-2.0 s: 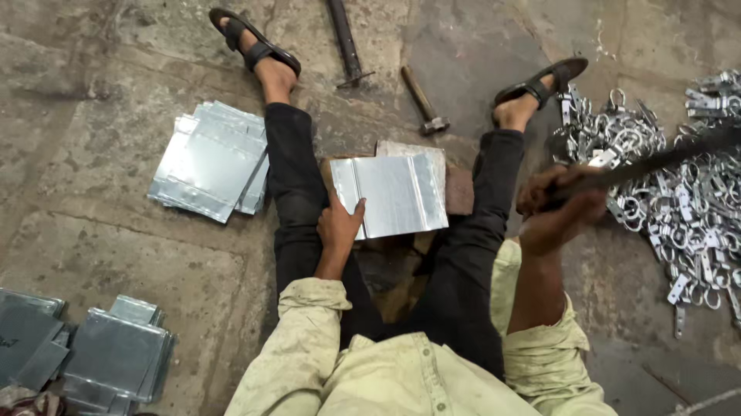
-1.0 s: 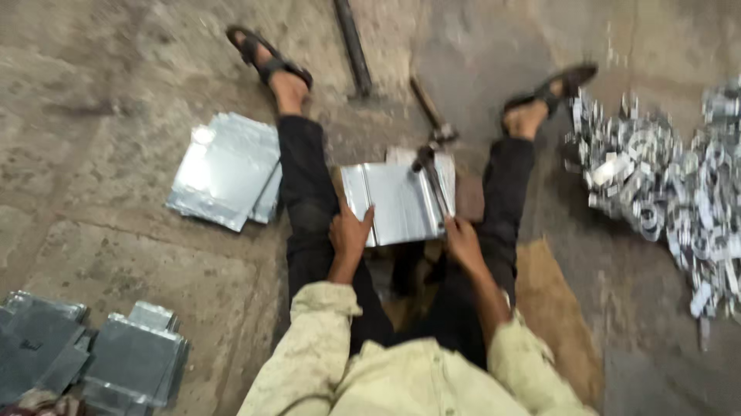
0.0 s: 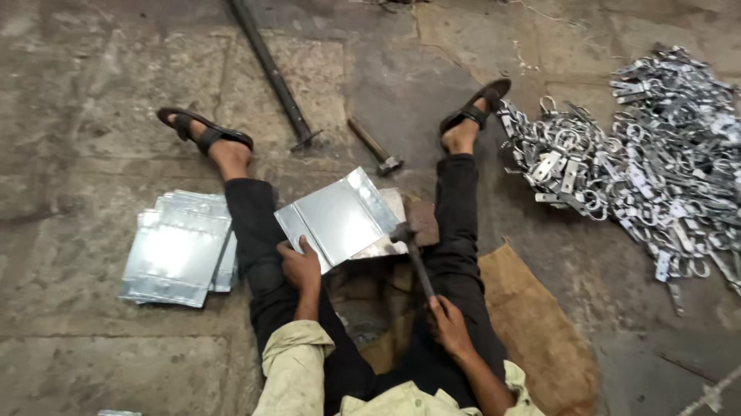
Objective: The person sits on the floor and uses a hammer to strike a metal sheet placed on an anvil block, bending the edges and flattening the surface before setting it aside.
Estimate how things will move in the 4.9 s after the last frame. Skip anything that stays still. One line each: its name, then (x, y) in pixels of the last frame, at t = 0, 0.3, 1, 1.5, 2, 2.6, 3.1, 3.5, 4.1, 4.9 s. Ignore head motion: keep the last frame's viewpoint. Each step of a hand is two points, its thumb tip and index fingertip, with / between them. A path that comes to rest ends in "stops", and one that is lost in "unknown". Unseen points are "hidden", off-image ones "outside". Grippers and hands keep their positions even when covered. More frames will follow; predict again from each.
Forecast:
shiny metal sheet with folded edges: (338, 218) (351, 229) (351, 223) (348, 216) (331, 223) stops
hammer with dark metal handle: (418, 263) (445, 261) (434, 256) (434, 253) (401, 265) (550, 259) (414, 257) (567, 299) (614, 313) (498, 270)
left hand: (304, 236)/(289, 242) (348, 279)/(337, 291) (321, 223)/(310, 226) (310, 234)/(284, 232) (301, 238)/(286, 230) (311, 242)/(288, 223) (309, 243)/(280, 220) (307, 241)/(278, 221) (306, 239)/(276, 220) (305, 242)/(284, 228)
right hand: (432, 298)/(427, 309) (447, 293)/(440, 302) (440, 292)/(434, 301) (437, 289)/(430, 298) (412, 299)/(414, 300) (468, 299)/(476, 272) (417, 300)/(422, 297) (458, 287)/(460, 278) (562, 299)/(524, 263) (453, 277)/(437, 268)

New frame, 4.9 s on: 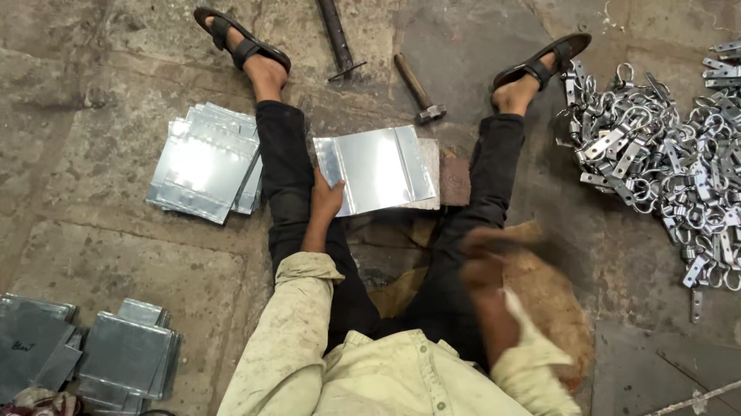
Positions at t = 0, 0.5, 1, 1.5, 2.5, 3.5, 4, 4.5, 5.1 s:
shiny metal sheet with folded edges: (374, 170) (374, 170) (373, 172) (374, 173) (377, 174) (380, 179) (375, 179) (381, 182) (380, 187)
hammer with dark metal handle: (544, 248) (658, 262) (518, 173) (433, 199) (634, 232) (440, 182) (427, 192) (562, 226) (637, 245)
left hand: (342, 182)/(323, 164) (341, 182)/(323, 165) (341, 183)/(322, 163) (343, 182)/(321, 160) (346, 185)/(326, 169) (346, 188)/(329, 173) (345, 190)/(329, 176) (348, 193)/(331, 181) (347, 198)/(330, 185)
right hand: (493, 246)/(477, 234) (593, 271)/(545, 243) (513, 239)/(489, 245) (448, 232)/(444, 240) (547, 240)/(514, 228) (454, 221)/(447, 232) (437, 222)/(436, 220) (500, 218)/(486, 218) (549, 238)/(531, 207)

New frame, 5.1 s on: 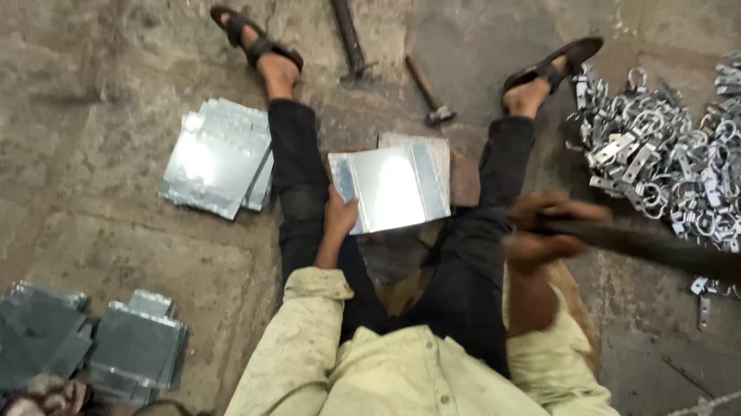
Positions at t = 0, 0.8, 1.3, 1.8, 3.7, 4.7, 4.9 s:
shiny metal sheet with folded edges: (389, 187) (391, 189) (392, 194) (393, 196) (396, 197) (390, 194) (380, 175)
hammer with dark metal handle: (648, 245) (465, 188) (667, 249) (549, 127) (510, 128) (431, 189) (446, 187)
right hand: (559, 237)/(542, 206) (463, 217)/(461, 212) (560, 216)/(533, 206) (529, 197)/(516, 204) (494, 199)/(504, 190) (442, 221)/(440, 231) (458, 225)/(451, 238)

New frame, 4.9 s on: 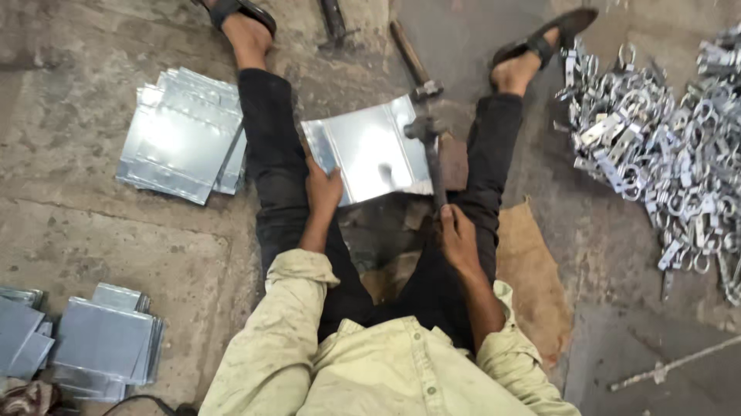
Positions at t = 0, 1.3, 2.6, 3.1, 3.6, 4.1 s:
shiny metal sheet with folded edges: (366, 151) (394, 166) (380, 156) (372, 162) (386, 154) (392, 149)
hammer with dark metal handle: (434, 169) (485, 202) (453, 194) (447, 188) (457, 192) (624, 174)
left hand: (338, 169)/(312, 153) (346, 178)/(326, 157) (350, 171)/(325, 154) (351, 169)/(319, 152) (353, 155)/(322, 155) (369, 145)/(328, 146)
right hand: (445, 209)/(436, 221) (479, 227)/(464, 239) (438, 227)/(441, 223) (437, 216)/(436, 221) (457, 215)/(447, 228) (542, 182)/(515, 173)

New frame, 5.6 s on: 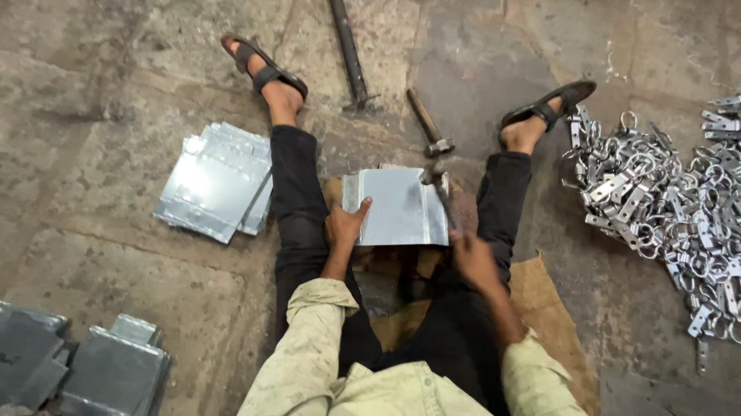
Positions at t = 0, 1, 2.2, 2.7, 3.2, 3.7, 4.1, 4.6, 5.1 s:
shiny metal sheet with folded edges: (395, 207) (396, 208) (398, 198) (397, 194) (397, 187) (394, 185) (394, 188) (393, 193) (394, 206)
hammer with dark metal handle: (447, 206) (654, 253) (661, 249) (589, 196) (505, 198) (454, 231) (447, 241) (469, 226) (452, 221)
left hand: (372, 204)/(345, 213) (374, 201)/(348, 207) (374, 188)/(349, 198) (373, 184)/(346, 192) (372, 180)/(349, 185) (371, 179)/(344, 187) (371, 181)/(344, 190) (368, 187)/(343, 193) (368, 198)/(343, 209)
right hand: (460, 234)/(462, 228) (561, 260)/(533, 251) (589, 266)/(563, 251) (558, 250)/(536, 255) (510, 245)/(505, 255) (465, 262)/(464, 267) (457, 269)/(460, 277) (475, 266)/(472, 272) (463, 256)/(463, 260)

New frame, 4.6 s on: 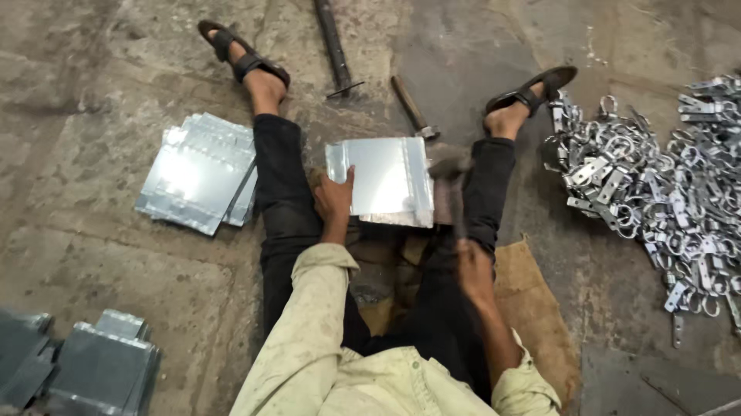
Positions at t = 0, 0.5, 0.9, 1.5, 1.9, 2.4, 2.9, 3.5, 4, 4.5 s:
shiny metal sheet with folded edges: (380, 176) (381, 189) (384, 194) (381, 197) (386, 199) (388, 203) (363, 182) (375, 188) (385, 180) (387, 178)
hammer with dark metal handle: (456, 206) (439, 202) (481, 194) (439, 196) (481, 173) (454, 177) (468, 216) (461, 222) (466, 218) (466, 215)
left hand: (354, 171)/(329, 178) (354, 182)/(330, 194) (357, 187)/(334, 199) (354, 193)/(331, 206) (365, 206)/(334, 211) (364, 208)/(334, 210) (357, 213)/(337, 216) (353, 189)/(342, 188) (377, 218)/(359, 215) (367, 181)/(332, 155)
right hand: (463, 245)/(461, 251) (451, 236)/(451, 239) (458, 237)/(453, 237) (450, 224)/(450, 231) (467, 211)/(458, 214) (449, 206)/(450, 211) (476, 251)/(464, 267) (471, 251)/(460, 264) stops

